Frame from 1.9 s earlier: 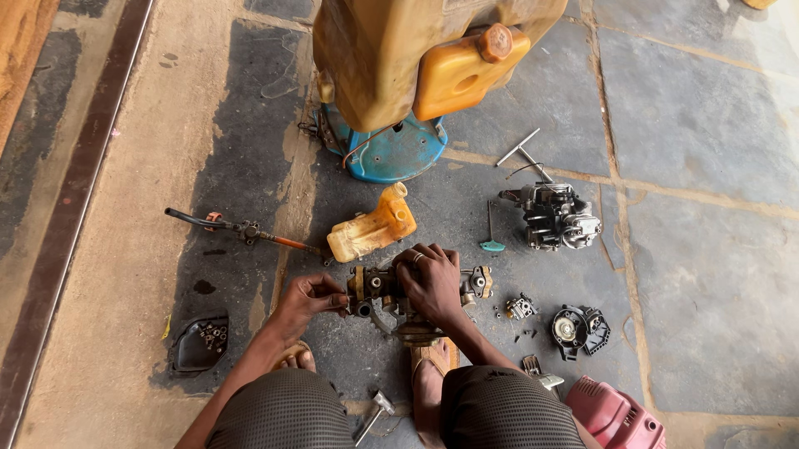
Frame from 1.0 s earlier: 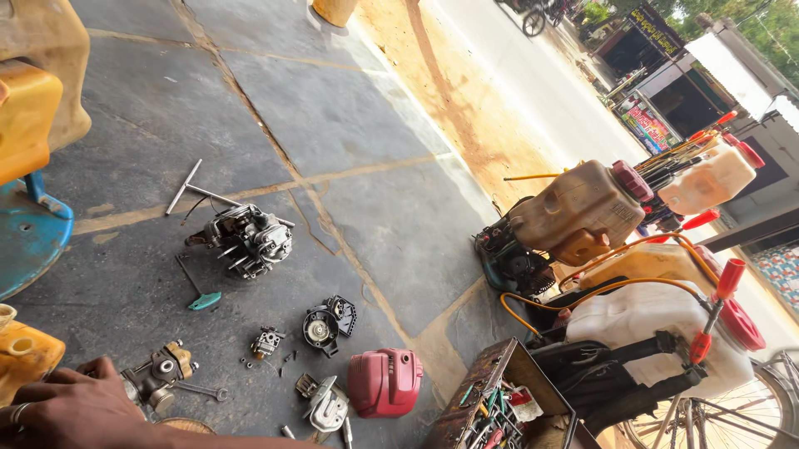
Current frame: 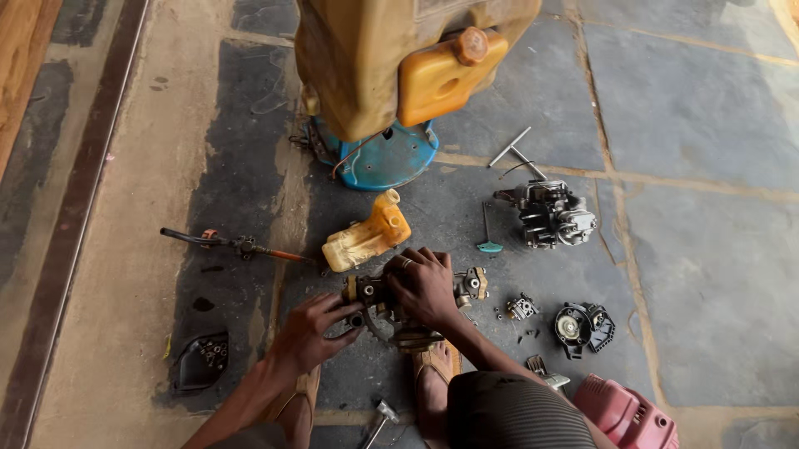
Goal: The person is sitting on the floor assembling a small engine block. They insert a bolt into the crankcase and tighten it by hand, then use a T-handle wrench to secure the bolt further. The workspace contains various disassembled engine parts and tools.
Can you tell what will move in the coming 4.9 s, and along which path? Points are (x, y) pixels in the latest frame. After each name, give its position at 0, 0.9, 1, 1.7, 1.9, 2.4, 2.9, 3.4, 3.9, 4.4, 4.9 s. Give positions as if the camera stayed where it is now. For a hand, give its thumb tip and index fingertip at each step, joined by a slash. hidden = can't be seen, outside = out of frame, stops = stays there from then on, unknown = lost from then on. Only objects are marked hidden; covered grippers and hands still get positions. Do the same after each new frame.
metal pump crankcase with brass ends: (409, 293) (400, 260) (398, 259) (416, 282) (411, 275) (409, 284) (408, 276) (405, 267) (400, 258) (397, 254) (396, 247)
left hand: (359, 332)/(359, 305) (384, 346)/(395, 323) (401, 345)/(408, 320) (380, 303)/(385, 287) (416, 252)/(445, 230) (415, 251)/(444, 237) (415, 256)/(444, 231) (401, 282)/(445, 232) (401, 284)/(444, 229) (400, 280)/(444, 226) (406, 273)/(450, 215)
right hand: (388, 279)/(389, 270) (373, 257)/(361, 261) (381, 260)/(367, 264) (436, 327)/(433, 312) (448, 370)/(446, 360) (455, 374)/(455, 378) (446, 349)/(451, 341) (446, 340)/(447, 326) (454, 313)/(437, 322) (446, 308)/(444, 308) (445, 299)/(441, 302)

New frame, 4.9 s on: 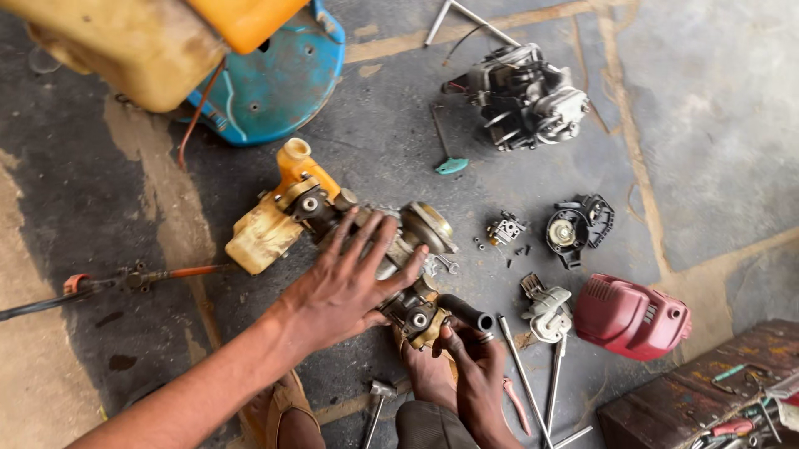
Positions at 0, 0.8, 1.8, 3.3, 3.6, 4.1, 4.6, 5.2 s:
metal pump crankcase with brass ends: (368, 256) (332, 242) (374, 244) (368, 220) stops
long steel T-handle socket wrench: (528, 389) (528, 389) (522, 387) (488, 398) (488, 391) (489, 375) (484, 374) (485, 385)
left hand: (388, 325)/(431, 252) (377, 318)/(430, 251) (405, 316)/(415, 282) (486, 429)/(495, 410) (506, 445)/(511, 442) (518, 442)/(516, 426) (513, 433)/(516, 416) (515, 443)/(499, 420)
right hand: (447, 331)/(442, 325) (432, 323)/(427, 327) (538, 438)/(545, 420) outside/(515, 438) (541, 440)/(513, 430) outside/(518, 433) outside/(530, 434) outside/(567, 445)

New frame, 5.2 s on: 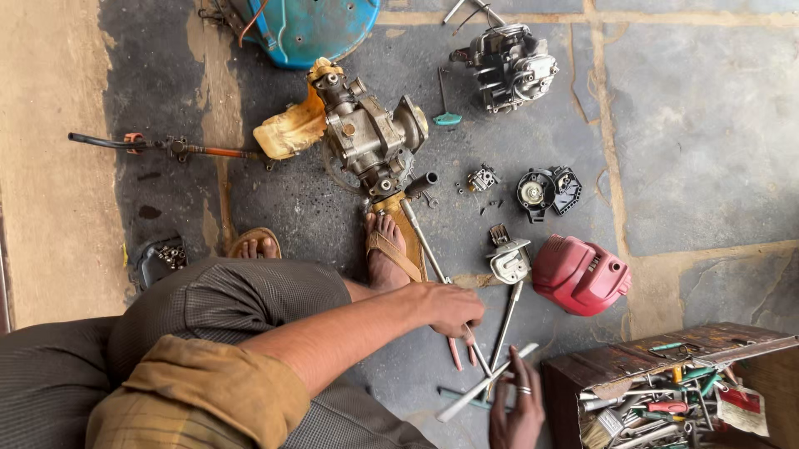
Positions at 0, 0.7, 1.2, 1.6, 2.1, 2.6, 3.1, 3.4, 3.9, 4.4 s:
long steel T-handle socket wrench: (447, 289) (458, 290) (455, 291) (454, 290) (452, 288) (459, 285) (460, 279) (446, 285) stops
left hand: (466, 346)/(456, 331) (474, 342)/(480, 325) (468, 337)/(476, 325) (463, 334)/(468, 325) (460, 332)/(468, 322) (473, 323)/(475, 316) (473, 319)/(472, 308) (453, 328)/(456, 313) (457, 333)/(458, 318) (448, 332)/(453, 313)
right hand: (502, 377)/(512, 351) (492, 375)/(495, 365) (505, 389)/(534, 361) (501, 408)/(510, 372) (467, 416)/(451, 407) (505, 377)/(514, 353) (490, 355)/(507, 322) (469, 370)/(480, 332) (488, 377)/(522, 351) (469, 384)/(466, 353)

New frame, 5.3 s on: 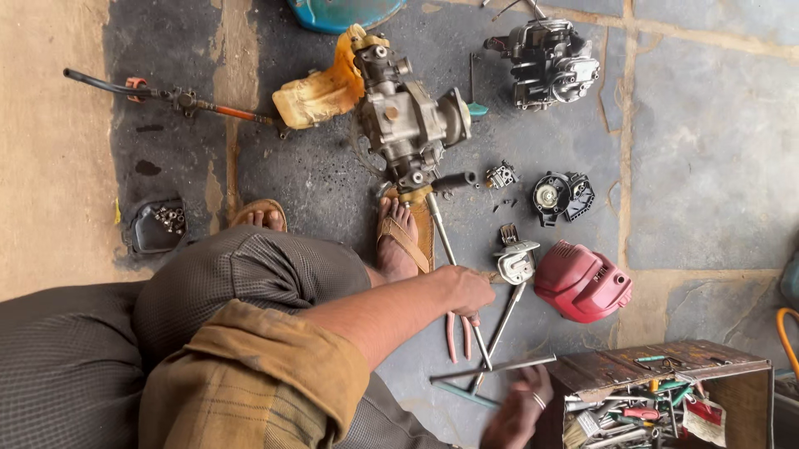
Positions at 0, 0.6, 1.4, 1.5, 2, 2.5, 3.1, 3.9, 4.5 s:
long steel T-handle socket wrench: (458, 281) (457, 281) (457, 281) (454, 280) (446, 287) (462, 282) (457, 279) (491, 283) (492, 265)
left hand: (472, 328)/(468, 305) (473, 327)/(472, 305) (474, 324)/(473, 304) (485, 316)/(487, 297) (369, 160)/(434, 89) (379, 167)/(431, 84) (383, 169)/(429, 81) (375, 172)/(423, 89) (378, 171)/(424, 86)
right hand: (514, 375)/(533, 360) (484, 354)/(469, 344) (470, 369)/(473, 325) (465, 370)/(480, 322) (450, 379)/(471, 320) (513, 361)/(502, 343) (482, 322)/(467, 326) (519, 338)/(513, 337) (547, 306)/(540, 318)

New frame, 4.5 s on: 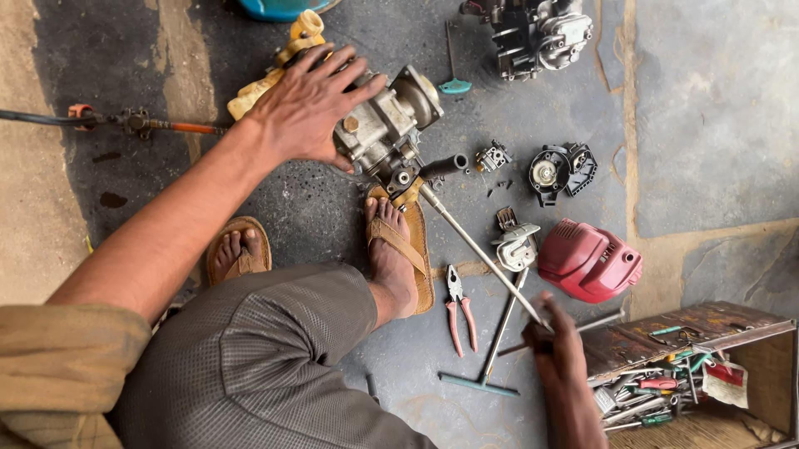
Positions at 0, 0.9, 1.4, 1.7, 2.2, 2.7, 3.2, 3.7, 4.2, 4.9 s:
metal pump crankcase with brass ends: (375, 122) (368, 122) (363, 125) (368, 125) (362, 126) (362, 126) (352, 115) stops
long steel T-handle socket wrench: (487, 258) (499, 253) (491, 249) (487, 248) (501, 237) (487, 234) (478, 245) (479, 282) (471, 282) (474, 271)
left hand: (345, 179)/(382, 75) (345, 179)/(371, 75) (342, 183)/(366, 78) (349, 186)/(368, 76) (343, 185)/(362, 76) (342, 184)/(361, 76) (334, 178)/(355, 71) (326, 171)/(350, 69) stops
right hand: (548, 299)/(542, 311) (572, 331)/(601, 303) (536, 301)/(547, 295) (538, 290)/(535, 308) (566, 264)/(595, 275) (536, 260)/(540, 269) (530, 301)/(510, 296) (526, 343)/(516, 331) (518, 335)/(511, 321) (524, 329)/(516, 315)

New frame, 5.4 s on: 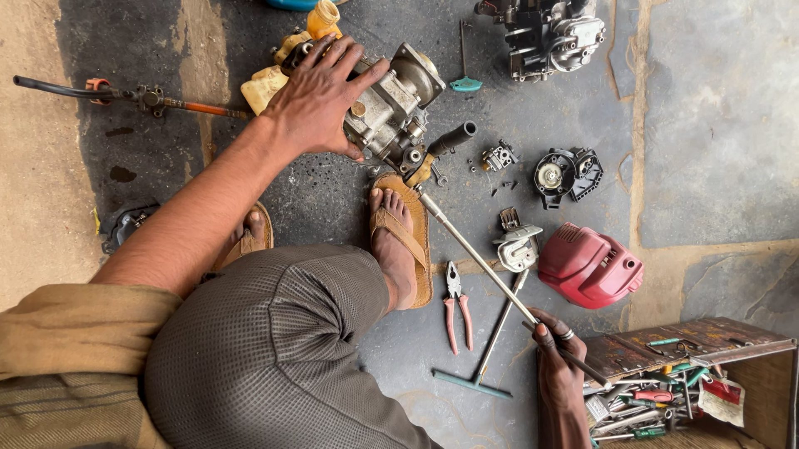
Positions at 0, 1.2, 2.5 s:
long steel T-handle socket wrench: (487, 269) (500, 271) (480, 254)
left hand: (353, 164)/(383, 60) (514, 330)/(531, 304) (509, 313)/(508, 308)
right hand: (538, 326)/(532, 314) (592, 332)/(590, 311) (593, 336)/(614, 315)

